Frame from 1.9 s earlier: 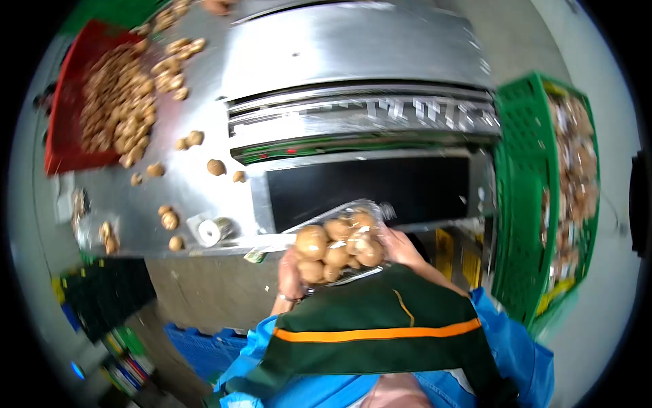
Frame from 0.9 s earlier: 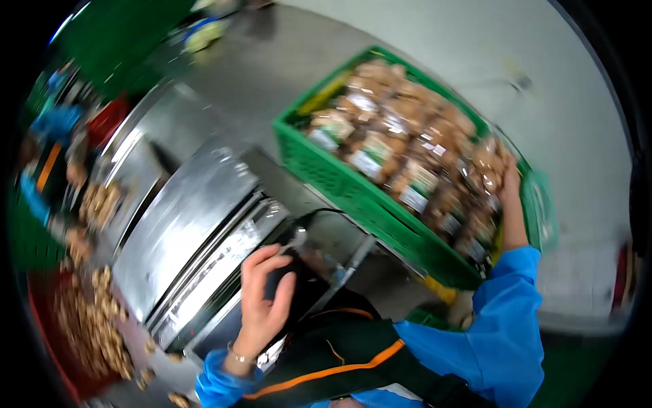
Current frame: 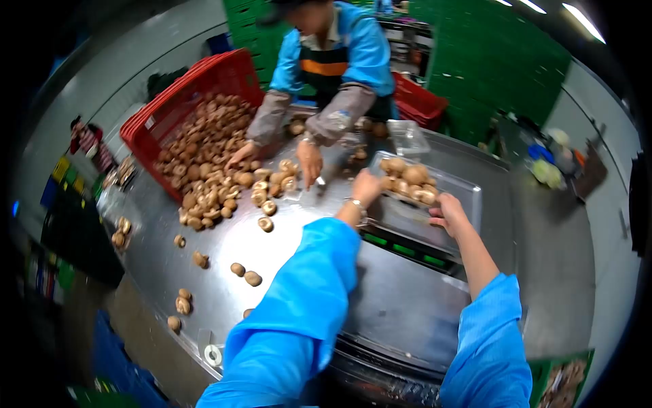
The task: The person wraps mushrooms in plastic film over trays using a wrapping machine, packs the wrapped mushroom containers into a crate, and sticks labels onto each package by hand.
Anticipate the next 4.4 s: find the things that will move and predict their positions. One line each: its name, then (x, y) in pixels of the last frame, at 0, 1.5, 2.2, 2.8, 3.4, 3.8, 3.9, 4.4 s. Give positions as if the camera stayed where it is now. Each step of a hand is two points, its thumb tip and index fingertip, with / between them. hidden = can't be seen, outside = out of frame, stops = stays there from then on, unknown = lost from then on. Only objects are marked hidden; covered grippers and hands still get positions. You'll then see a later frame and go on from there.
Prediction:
clear tray of mushrooms: (407, 181) (463, 403) (440, 357) outside outside hidden hidden hidden
clear plastic wrapping film: hidden (468, 334) (425, 345) (403, 362) stops
left hand: (376, 178)/(374, 174) (352, 321)/(363, 364) (429, 347)/(428, 331) (330, 399)/(331, 405) outside unknown
right hand: (441, 197)/(438, 196) (586, 363)/(580, 372) (497, 348)/(473, 350) outside outside unknown

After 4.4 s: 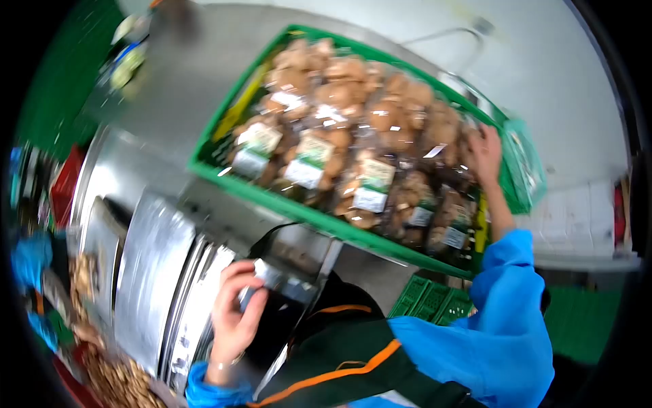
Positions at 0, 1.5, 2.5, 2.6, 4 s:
clear tray of mushrooms: (81, 277) (133, 324) (136, 325) (136, 325) (229, 362)
clear plastic wrapping film: (203, 304) (203, 304) (195, 318) (196, 329) (183, 353)
left hand: (262, 294)/(259, 284) (142, 345)/(138, 331) (170, 372)/(178, 378) (174, 387)/(181, 394) (210, 389)/(220, 379)
right hand: (470, 143)/(478, 128) (136, 324)/(115, 299) (193, 298)/(206, 294) (201, 308)/(212, 310) (214, 347)/(214, 337)

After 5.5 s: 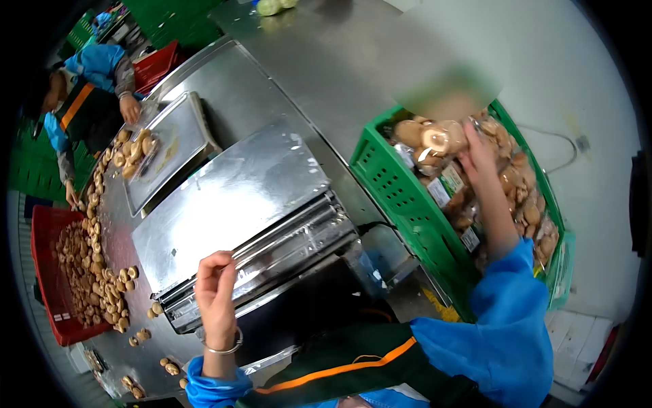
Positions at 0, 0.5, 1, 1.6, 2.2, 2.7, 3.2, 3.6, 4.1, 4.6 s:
clear tray of mushrooms: (428, 143) (436, 127) (417, 130) (410, 138) (410, 138) (410, 138) (410, 138) (410, 138) (410, 138) (422, 139)
clear tray of mushrooms: (133, 151) (133, 154) (131, 147) (194, 234) (194, 234) (198, 237) (268, 328) (293, 345) (298, 382) (461, 190)
clear plastic wrapping film: hidden hidden hidden (261, 253) (188, 186) (258, 227) (263, 245) (263, 245) (263, 245) hidden
left hand: (230, 267)/(225, 259) (119, 183)/(122, 183) (118, 178)/(122, 174) (191, 313)/(178, 315) (80, 283)/(86, 283) (141, 245)/(164, 231) (210, 345)/(225, 342) (212, 355)/(223, 359) (280, 356)/(286, 357) (420, 172)/(421, 144)
right hand: (467, 127)/(463, 127) (454, 140)/(452, 137) (408, 134)/(426, 106) (291, 245)/(314, 233) (181, 126)/(165, 143) (196, 201)/(208, 206) (278, 308)/(274, 298) (367, 298)/(365, 292) (347, 387)/(320, 362) (505, 179)/(492, 177)

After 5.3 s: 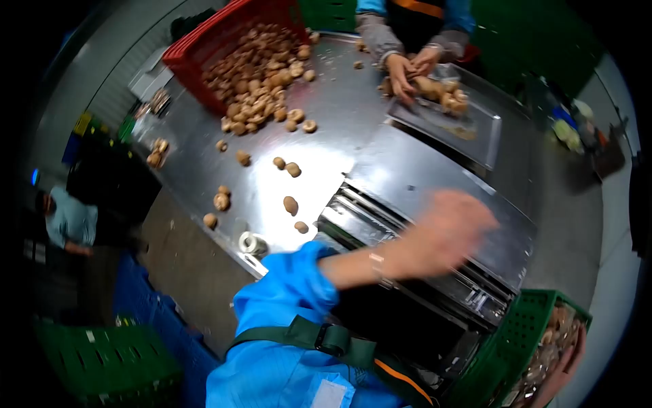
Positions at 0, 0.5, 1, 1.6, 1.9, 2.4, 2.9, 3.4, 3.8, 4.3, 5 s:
clear tray of mushrooms: (443, 95) (443, 95) (443, 95) (443, 95) (443, 95) (443, 95) (443, 95) (443, 95) (443, 95) (448, 97) (471, 227)
pale-rimmed brown mushroom: (221, 202) (221, 202) (257, 142) hidden hidden hidden hidden hidden hidden hidden hidden
small brown mushroom: (223, 191) (223, 191) (241, 138) hidden hidden hidden hidden hidden hidden hidden hidden
small stemmed mushroom: (221, 146) (221, 146) (221, 146) (221, 146) (233, 127) hidden hidden hidden hidden hidden hidden
left hand: (462, 245)/(477, 222) (216, 220)/(198, 208) (246, 149)/(232, 133) (246, 146)/(236, 134) (239, 124)/(225, 125) (258, 145)/(241, 124) (299, 87)/(295, 76) (338, 121)/(344, 111) (375, 156)/(389, 147) (347, 129)/(346, 126) outside
right hand: (568, 349)/(579, 331) (160, 169)/(143, 168) (287, 197)/(289, 203) (333, 120)/(336, 112) (453, 187)/(468, 179) (430, 197)/(452, 180) (416, 187)/(449, 177) (419, 196)/(453, 184) (482, 121)/(487, 124) (474, 117)/(473, 115) (509, 254)/(515, 239)

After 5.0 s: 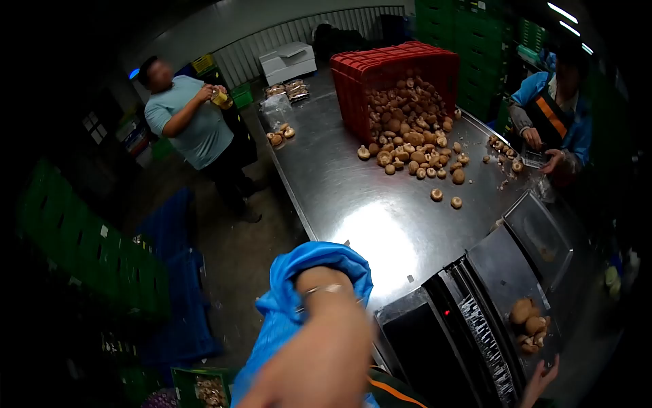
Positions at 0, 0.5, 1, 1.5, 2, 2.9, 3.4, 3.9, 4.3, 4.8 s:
clear tray of mushrooms: (530, 325) (530, 325) (527, 316) (524, 303) (531, 321) (526, 323) (526, 323) (526, 323) (526, 327) (456, 381)
clear plastic wrapping film: hidden hidden (505, 342) (505, 342) (499, 345) (490, 348) (489, 350) (546, 311) (506, 337) (479, 347)
left hand: outside (519, 305)/(534, 275) (517, 318)/(537, 295) (529, 295)/(527, 274) (516, 315)/(525, 285) (472, 299)/(479, 289) (478, 314)/(468, 312) (561, 257)/(561, 271) (544, 293)/(537, 303) (447, 339)/(442, 347)
right hand: (544, 354)/(550, 346) (559, 351)/(575, 327) (530, 329)/(542, 311) (526, 332)/(528, 327) (566, 316)/(574, 304) (531, 379)/(532, 381) (511, 391)/(508, 398) (587, 323)/(583, 320) (555, 330)/(544, 330) (488, 398)/(476, 392)

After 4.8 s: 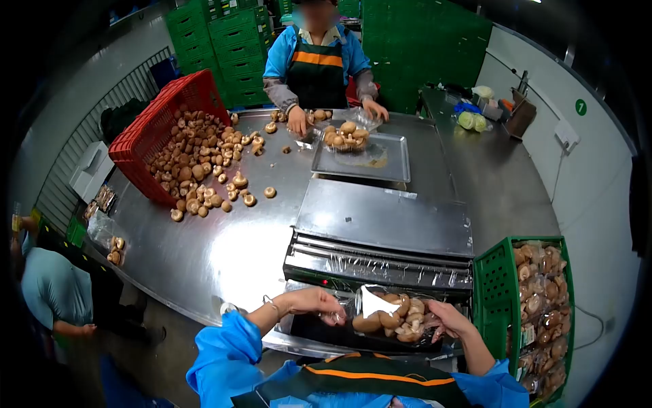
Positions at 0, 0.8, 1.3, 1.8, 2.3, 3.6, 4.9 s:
clear tray of mushrooms: (392, 316) (367, 374) (542, 335) (539, 322) hidden (533, 337) hidden
clear tray of mushrooms: (345, 137) (345, 137) (345, 137) (345, 137) (345, 136) (409, 224) (413, 259)
clear plastic wrapping film: (382, 268) (382, 268) (382, 268) (382, 268) hidden (393, 272) (403, 267)
left hand: (339, 302)/(346, 308) (387, 363)/(390, 361) (483, 317)/(487, 312) (381, 258)/(382, 255) (274, 252)/(275, 249) (347, 263)/(328, 261) (379, 222)/(391, 234)
right hand: (434, 302)/(421, 305) (394, 370)/(385, 363) (564, 338)/(554, 333) (533, 326)/(552, 318) (369, 142)/(369, 141) (451, 273)/(463, 279) (448, 233)/(438, 243)

